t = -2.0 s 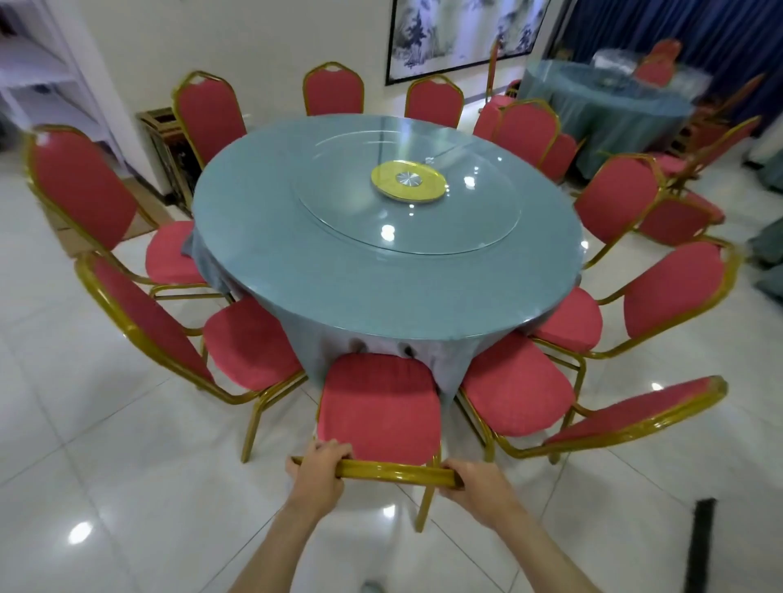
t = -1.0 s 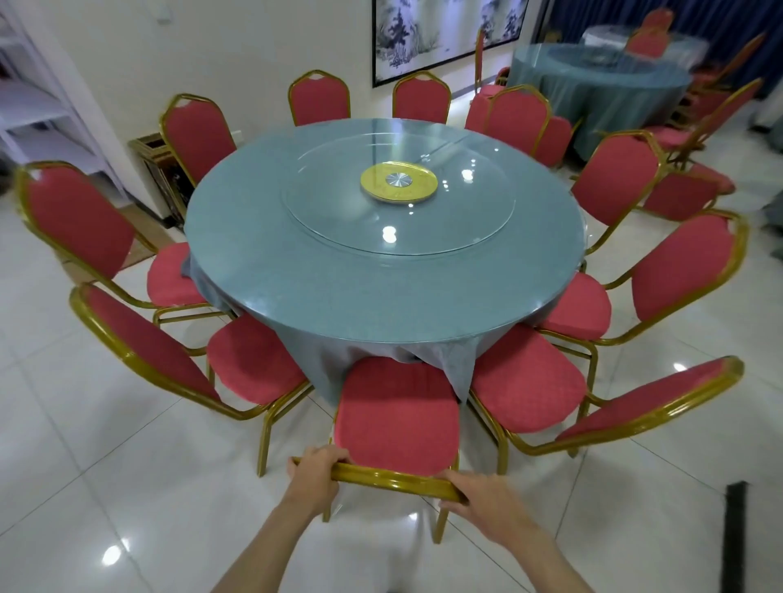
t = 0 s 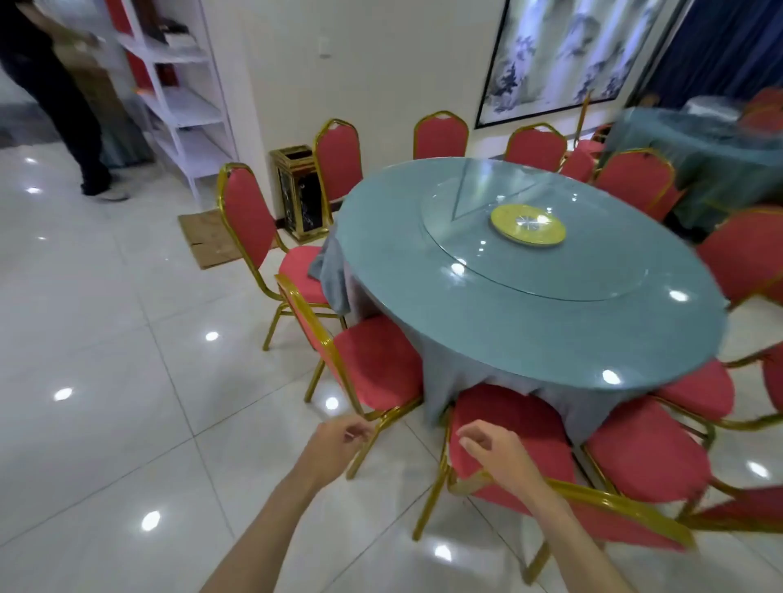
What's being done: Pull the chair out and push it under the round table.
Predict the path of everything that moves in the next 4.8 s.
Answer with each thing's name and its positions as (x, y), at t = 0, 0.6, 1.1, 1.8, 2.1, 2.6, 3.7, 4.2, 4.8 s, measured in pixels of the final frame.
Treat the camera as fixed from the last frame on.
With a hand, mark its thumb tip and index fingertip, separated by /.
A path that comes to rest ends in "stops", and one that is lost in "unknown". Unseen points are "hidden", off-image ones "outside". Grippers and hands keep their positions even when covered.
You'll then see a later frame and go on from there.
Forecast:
red banquet chair with gold frame: (361, 364) (361, 364) (364, 352) (370, 353) (367, 351) (364, 350) (343, 328) stops
left hand: (355, 443)/(374, 438) (257, 367)/(272, 361) (275, 289)/(285, 276) (278, 285)/(285, 289) (283, 291)/(289, 288) (279, 294)/(288, 290) (197, 200)/(198, 196) (148, 166)/(146, 163) (191, 145)/(194, 142)
right hand: (466, 446)/(459, 442) (341, 364)/(334, 357) (306, 322)/(323, 307) (315, 346)/(327, 332) (316, 343)/(331, 331) (308, 339)/(317, 331) (231, 218)/(227, 216) (185, 175)/(182, 176) (225, 150)/(222, 148)

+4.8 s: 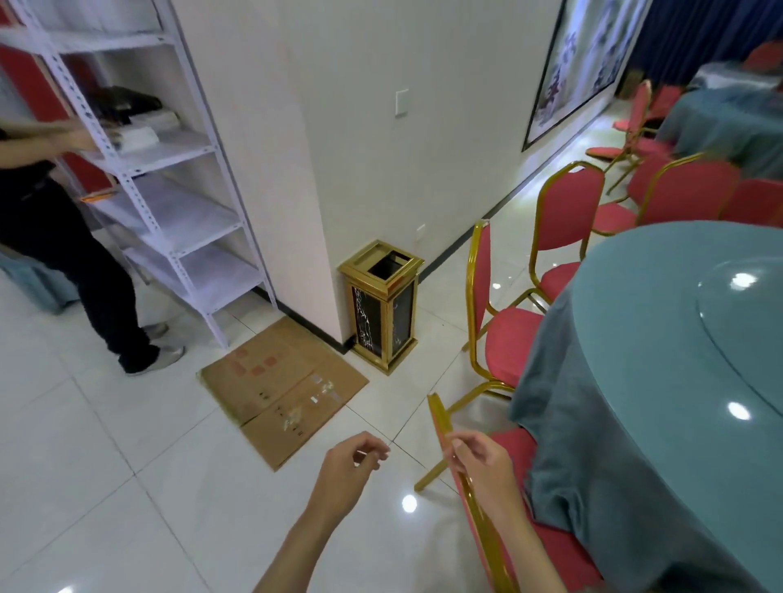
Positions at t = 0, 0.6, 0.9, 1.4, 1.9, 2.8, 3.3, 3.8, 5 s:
red banquet chair with gold frame: (526, 501) (526, 501) (510, 506) (508, 505) (508, 508) (545, 496) (546, 502) (547, 465) (547, 465)
left hand: (373, 455)/(388, 456) (446, 375)/(455, 381) (420, 415)/(449, 428) (443, 450)/(450, 435) (445, 445)/(457, 432) (510, 420)/(506, 417) (499, 431)/(507, 421) (495, 374)/(499, 381) (443, 213)/(447, 215)
right hand: (458, 447)/(450, 443) (510, 424)/(501, 417) (505, 507)/(491, 514) (492, 519)/(470, 520) (471, 476)/(490, 500) (544, 455)/(552, 482) (544, 480)/(545, 485) (554, 450)/(542, 444) (468, 238)/(462, 237)

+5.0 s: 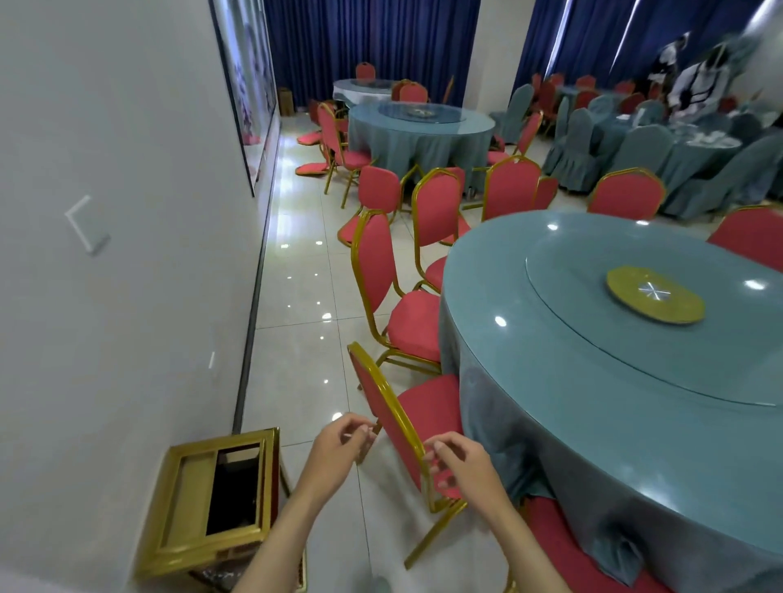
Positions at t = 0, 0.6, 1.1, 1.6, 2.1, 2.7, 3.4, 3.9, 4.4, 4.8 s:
left hand: (366, 427)/(375, 428) (383, 323)/(390, 325) (384, 337)/(390, 341) (384, 358)/(391, 357) (380, 345)/(386, 349) (341, 301)/(350, 302) (314, 222)/(319, 220) (293, 181)/(297, 177) (292, 158)/(297, 156) (278, 143)/(282, 141)
right hand: (436, 446)/(426, 449) (444, 363)/(434, 362) (425, 406)/(420, 405) (408, 393)/(399, 420) (395, 387)/(399, 395) (387, 328)/(379, 326) (351, 238)/(346, 235) (328, 190)/(324, 189) (331, 170)/(327, 168) (306, 143)/(301, 143)

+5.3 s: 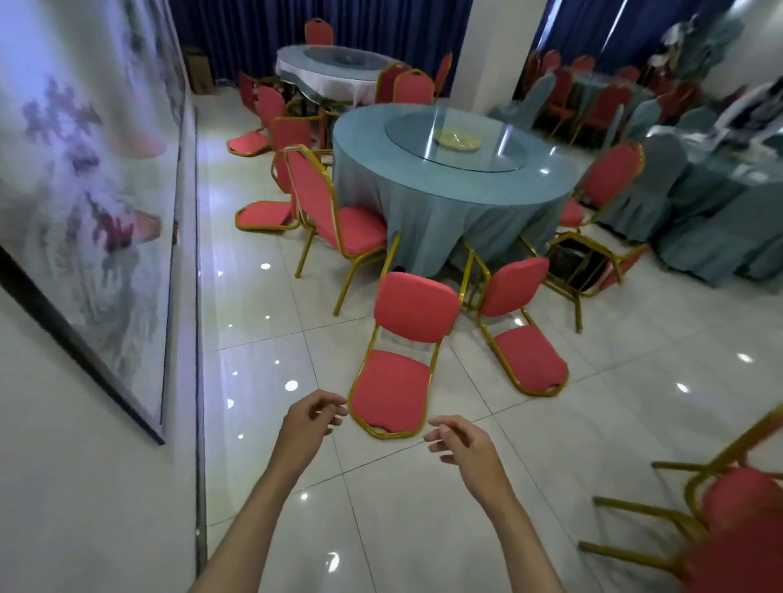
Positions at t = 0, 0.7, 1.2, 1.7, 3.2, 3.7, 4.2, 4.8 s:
red banquet chair with gold frame: (406, 342) (406, 342) (406, 342) (406, 342) (403, 340) (396, 336) (400, 321) (408, 324)
left hand: (330, 411)/(346, 410) (356, 315)/(366, 315) (352, 349)/(359, 350) (354, 386)/(357, 387) (354, 394)/(345, 401) (342, 377)/(331, 385) (343, 343)/(333, 348) (353, 318)/(350, 313)
right hand: (444, 432)/(430, 428) (425, 353)/(415, 352) (417, 383)/(409, 382) (412, 409)/(409, 409) (410, 414)/(411, 420) (405, 403)/(406, 411) (414, 371)/(413, 380) (430, 354)/(427, 363)

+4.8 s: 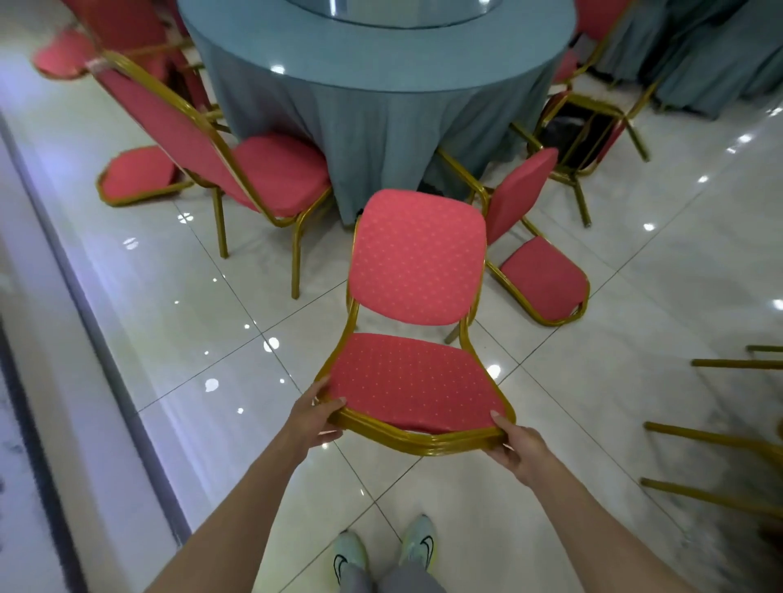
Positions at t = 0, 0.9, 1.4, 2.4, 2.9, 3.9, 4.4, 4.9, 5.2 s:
red banquet chair with gold frame: (412, 318) (423, 263) (419, 254) (418, 246) stops
left hand: (345, 401)/(335, 382) (371, 274)/(373, 262) (386, 252)/(392, 243) (467, 157)/(475, 155) (620, 170)/(634, 171) (723, 155)/(736, 154) (719, 177)/(727, 176) (676, 201)/(684, 200) (624, 231)/(631, 231)
right hand: (488, 417)/(484, 428) (527, 272)/(525, 265) (486, 271)/(471, 250) (541, 188)/(535, 188) (719, 190)/(714, 184) outside outside (735, 222)/(728, 222) (676, 249)/(671, 250)

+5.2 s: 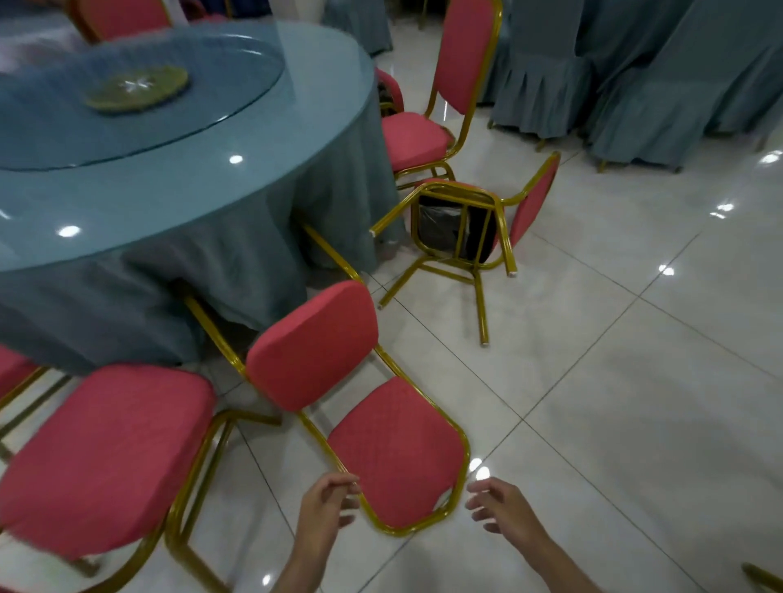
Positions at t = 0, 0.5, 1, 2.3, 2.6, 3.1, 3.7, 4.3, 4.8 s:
red banquet chair with gold frame: (346, 385) (346, 385) (342, 390) (345, 389) (343, 389) (350, 390) (361, 382) (339, 389) (297, 356)
left hand: (345, 491)/(358, 491) (367, 475)/(356, 470) (381, 498)/(368, 492) (385, 498)/(371, 494) (382, 497)/(366, 494) (390, 515)/(367, 493) (402, 509)/(394, 492) (381, 592)/(377, 539) (287, 528)/(305, 454)
right hand: (479, 502)/(471, 504) (459, 479)/(458, 476) (447, 500)/(451, 500) (448, 502)/(455, 504) (443, 504)/(451, 508) (462, 516)/(475, 519) (510, 518)/(523, 507) (480, 554)/(511, 553) (366, 449)/(393, 450)

